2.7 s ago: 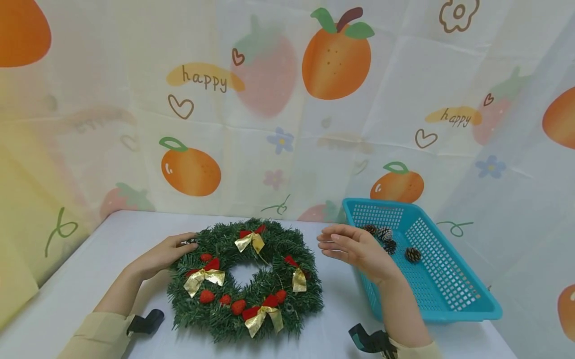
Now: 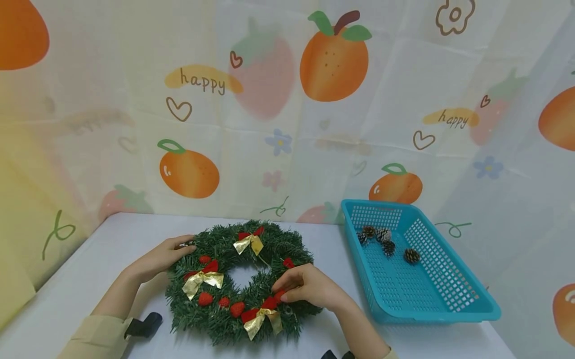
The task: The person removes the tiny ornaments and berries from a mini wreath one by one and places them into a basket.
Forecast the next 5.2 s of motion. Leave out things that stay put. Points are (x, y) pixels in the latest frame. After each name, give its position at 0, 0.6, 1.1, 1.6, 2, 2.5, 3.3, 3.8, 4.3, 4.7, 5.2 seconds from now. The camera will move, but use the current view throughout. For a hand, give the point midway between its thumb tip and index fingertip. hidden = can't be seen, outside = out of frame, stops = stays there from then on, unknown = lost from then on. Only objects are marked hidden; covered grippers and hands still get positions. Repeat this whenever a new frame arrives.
small red strawberry ornament: (279, 296) (281, 290) (286, 279) (295, 266) (307, 255) (320, 247) (343, 238) (357, 235) (372, 235) (379, 238) (384, 245)
right hand: (272, 293) (273, 285) (279, 274) (289, 262) (302, 252) (314, 245) (337, 236) (351, 231) (367, 232) (372, 234) (376, 239)

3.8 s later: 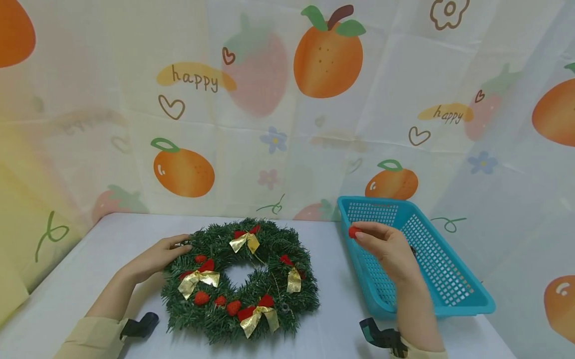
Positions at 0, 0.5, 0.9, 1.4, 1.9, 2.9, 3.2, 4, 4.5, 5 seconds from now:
small red strawberry ornament: (353, 232) (367, 232) (375, 235) (379, 241) (381, 242) hidden hidden hidden hidden (415, 273)
right hand: (347, 228) (362, 229) (368, 231) (372, 236) (373, 238) (376, 236) (376, 235) (366, 230) (354, 228) (343, 229)

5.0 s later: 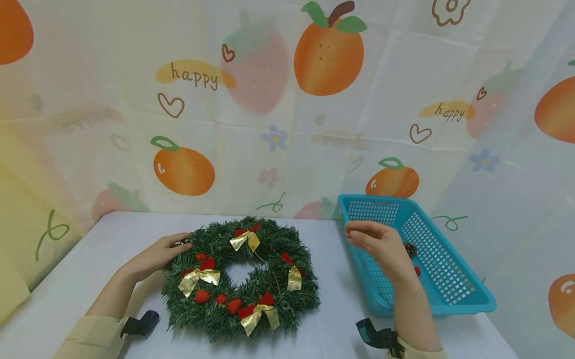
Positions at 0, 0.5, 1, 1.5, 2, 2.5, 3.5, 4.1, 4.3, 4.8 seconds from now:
right hand: (343, 228) (329, 234) (316, 239) (302, 245) (285, 250) (259, 262) (227, 287) (228, 297) (227, 300) (226, 302)

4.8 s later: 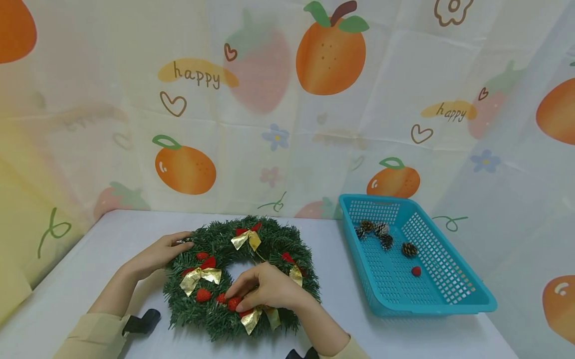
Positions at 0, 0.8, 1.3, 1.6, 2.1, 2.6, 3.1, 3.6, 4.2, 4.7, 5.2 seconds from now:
small red strawberry ornament: (234, 303) (235, 298) (239, 290) (244, 284) (254, 272) (267, 261) (285, 248) (302, 238) (322, 230) (339, 226) (361, 223)
right hand: (227, 301) (229, 294) (233, 287) (238, 280) (247, 270) (260, 258) (279, 244) (296, 236) (316, 228) (334, 224) (354, 220)

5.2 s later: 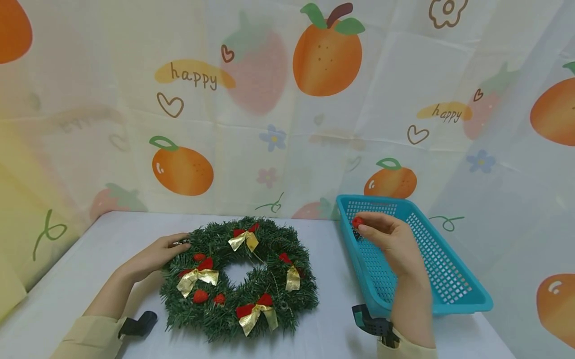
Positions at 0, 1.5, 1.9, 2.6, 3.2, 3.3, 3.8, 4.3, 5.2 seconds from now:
small red strawberry ornament: (357, 222) (381, 236) (383, 253) stops
right hand: (351, 220) (374, 234) (380, 235) (379, 233) (377, 232) (376, 231) (363, 224) (339, 222) (293, 232)

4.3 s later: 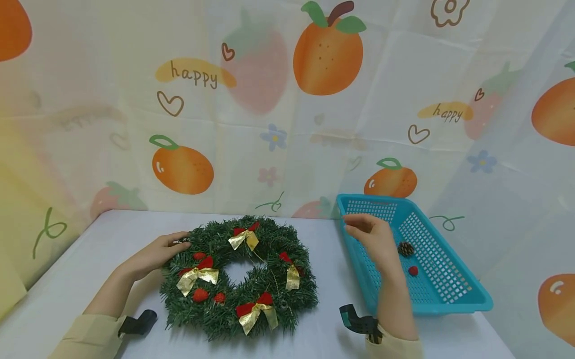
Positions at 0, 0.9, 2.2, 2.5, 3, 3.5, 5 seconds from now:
right hand: (339, 221) (293, 231) (215, 274) (213, 285) (211, 294) (211, 297) (213, 286)

